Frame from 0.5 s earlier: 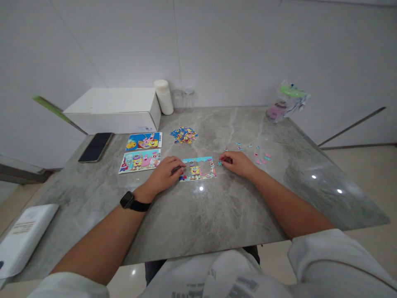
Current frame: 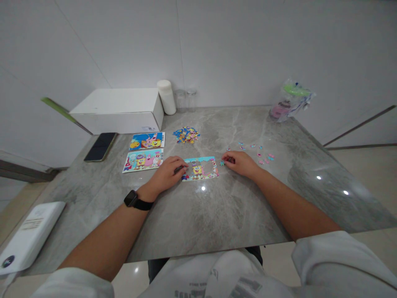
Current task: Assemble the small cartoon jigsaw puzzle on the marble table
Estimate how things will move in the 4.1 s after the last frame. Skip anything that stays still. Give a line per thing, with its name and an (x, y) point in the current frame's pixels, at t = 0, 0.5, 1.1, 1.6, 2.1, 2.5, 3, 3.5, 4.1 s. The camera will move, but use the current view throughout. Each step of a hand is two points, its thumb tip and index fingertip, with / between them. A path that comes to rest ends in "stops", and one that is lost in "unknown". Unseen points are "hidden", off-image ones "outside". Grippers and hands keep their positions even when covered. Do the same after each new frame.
light blue and purple jigsaw piece: hidden hidden hidden hidden hidden hidden (245, 158) (244, 160) (233, 157)
right hand: (226, 163)/(222, 162) (225, 162)/(222, 161) (248, 143)/(247, 144) (237, 160)/(235, 160) (239, 161)/(232, 162) (235, 165)/(233, 164) (249, 158)/(246, 158) (248, 164)/(244, 163) (232, 158)/(234, 157)

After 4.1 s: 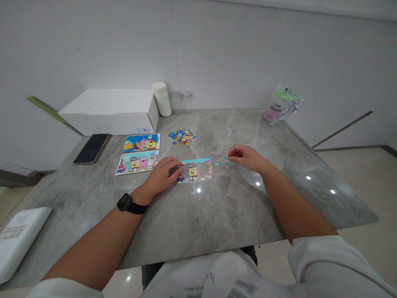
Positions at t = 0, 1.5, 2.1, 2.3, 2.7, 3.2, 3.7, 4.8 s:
light blue and purple jigsaw piece: (228, 158) (180, 166) (182, 165) (183, 166) (184, 166) (184, 166) (186, 166) hidden
left hand: (181, 169)/(184, 168) (181, 166)/(181, 171) (183, 169)/(183, 171) (184, 169)/(183, 172) (184, 169)/(184, 172) (184, 169)/(183, 173) (184, 172)/(187, 170) (186, 176)/(191, 173)
right hand: (227, 159)/(229, 158) (194, 161)/(190, 162) (195, 161)/(191, 161) (195, 161)/(191, 161) (195, 161)/(191, 162) (194, 162)/(191, 163) (195, 162)/(191, 163) (197, 173)/(196, 169)

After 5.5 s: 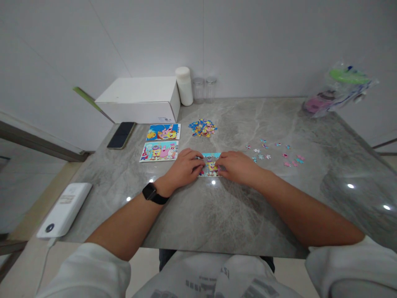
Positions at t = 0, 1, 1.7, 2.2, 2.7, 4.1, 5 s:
pale blue patterned jigsaw piece: hidden hidden (265, 144) (265, 146) (263, 149) (201, 155) (204, 158)
left hand: (202, 166)/(207, 167) (192, 161)/(203, 160) (194, 160)/(201, 160) (195, 160)/(202, 161) (195, 161)/(202, 161) (199, 156)/(198, 160) (202, 160)/(202, 164)
right hand: (219, 172)/(217, 170) (231, 147)/(226, 140) (267, 146)/(265, 146) (266, 149)/(264, 147) (266, 149)/(263, 148) (213, 150)/(210, 144) (208, 157)/(208, 158)

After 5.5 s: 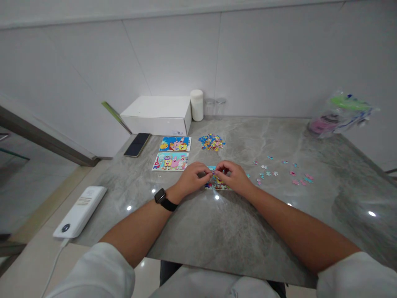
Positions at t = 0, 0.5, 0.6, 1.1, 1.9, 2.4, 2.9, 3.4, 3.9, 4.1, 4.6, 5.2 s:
left hand: (212, 175)/(211, 178) (214, 179)/(216, 176) (214, 182)/(218, 176) (215, 188)/(219, 181) (214, 188)/(220, 182) (214, 187)/(221, 182) (214, 187)/(220, 182) (214, 186)/(220, 182) (211, 173)/(214, 171) (207, 167)/(208, 167) (206, 167)/(208, 163) (210, 170)/(210, 167)
right hand: (216, 172)/(215, 173) (223, 165)/(223, 166) (224, 166)/(224, 167) (222, 170)/(222, 172) (222, 171)/(222, 171) (222, 171)/(222, 171) (221, 173)/(220, 172) (221, 173)/(220, 173) (220, 168)/(218, 169) (221, 167)/(220, 167) (242, 147)/(238, 148) (303, 155)/(299, 155)

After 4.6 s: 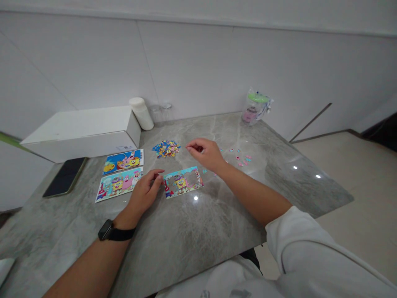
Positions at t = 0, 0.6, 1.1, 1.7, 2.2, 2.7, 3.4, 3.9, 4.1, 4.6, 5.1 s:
blue and pink jigsaw piece: (247, 156) (247, 156) (247, 156) (247, 156) (247, 158) (245, 160) (234, 166) hidden hidden hidden hidden
left hand: (162, 176)/(164, 172) (166, 179)/(168, 175) (166, 180)/(168, 175) (167, 180)/(169, 175) (167, 181)/(168, 176) (168, 181)/(168, 176) (168, 181)/(169, 177) (168, 181)/(169, 177) (168, 181)/(169, 176) (167, 181)/(169, 176) (158, 175)/(159, 167)
right hand: (188, 148)/(186, 149) (240, 141)/(238, 142) (234, 151)/(232, 149) (254, 146)/(252, 146) (247, 157)/(246, 157) (250, 161)/(248, 160) (237, 167)/(234, 167) (229, 162)/(225, 161) (223, 165)/(220, 163) stops

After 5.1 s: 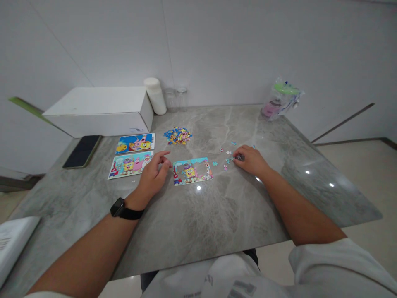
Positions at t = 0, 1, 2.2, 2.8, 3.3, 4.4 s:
turquoise and white jigsaw piece: (233, 158) (176, 162) (179, 169) stops
left hand: (169, 161)/(170, 153) (175, 165)/(176, 165) (165, 160)/(168, 155) (173, 172)/(177, 163) (174, 172)/(178, 164) (175, 171)/(180, 169)
right hand: (235, 160)/(233, 158) (185, 159)/(185, 157) (184, 165)/(181, 162) (182, 169)/(181, 164) (181, 170)/(180, 165) (183, 171)/(180, 170)

